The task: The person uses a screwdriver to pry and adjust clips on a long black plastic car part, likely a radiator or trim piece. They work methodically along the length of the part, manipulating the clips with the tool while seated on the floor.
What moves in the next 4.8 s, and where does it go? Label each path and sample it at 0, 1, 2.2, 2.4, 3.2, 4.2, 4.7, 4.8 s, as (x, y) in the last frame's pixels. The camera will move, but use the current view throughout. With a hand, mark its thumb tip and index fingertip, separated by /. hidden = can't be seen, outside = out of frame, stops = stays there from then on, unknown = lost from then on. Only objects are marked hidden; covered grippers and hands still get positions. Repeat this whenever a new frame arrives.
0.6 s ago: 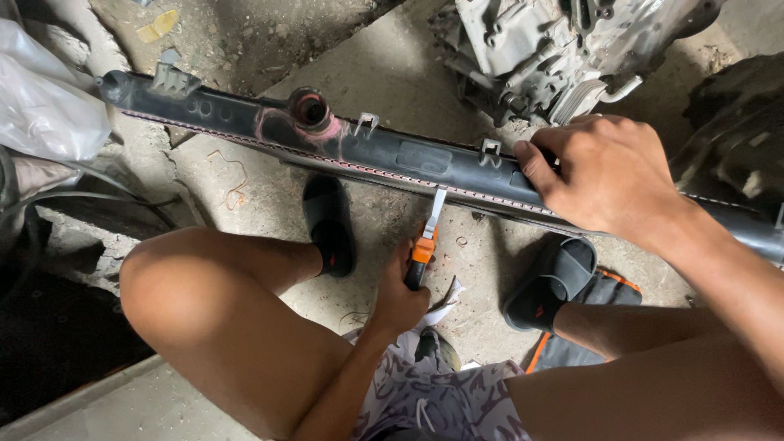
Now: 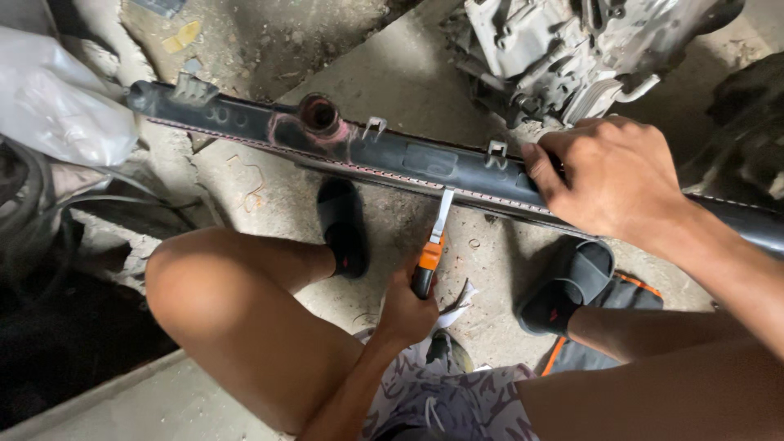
left hand: (433, 286)/(435, 269) (454, 301)/(449, 244) (432, 281)/(429, 229) (434, 270)/(427, 217) (432, 283)/(419, 226) (429, 296)/(424, 230) (425, 295)/(426, 235) (426, 295)/(425, 236)
right hand: (530, 152)/(549, 170) (534, 158)/(554, 170) (538, 165)/(559, 169) (542, 165)/(562, 172) (543, 170)/(561, 180) (538, 162)/(561, 176) (530, 154)/(549, 162) (535, 156)/(555, 164)

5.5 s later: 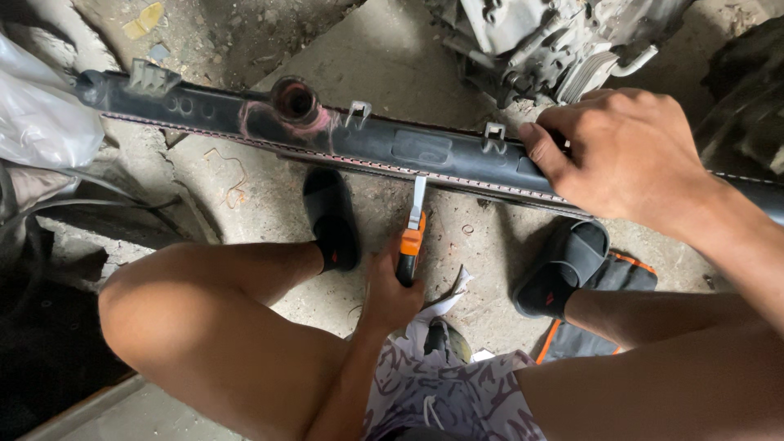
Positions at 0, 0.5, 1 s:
left hand: (419, 272)/(419, 227) (424, 267)/(424, 245) (407, 288)/(412, 265)

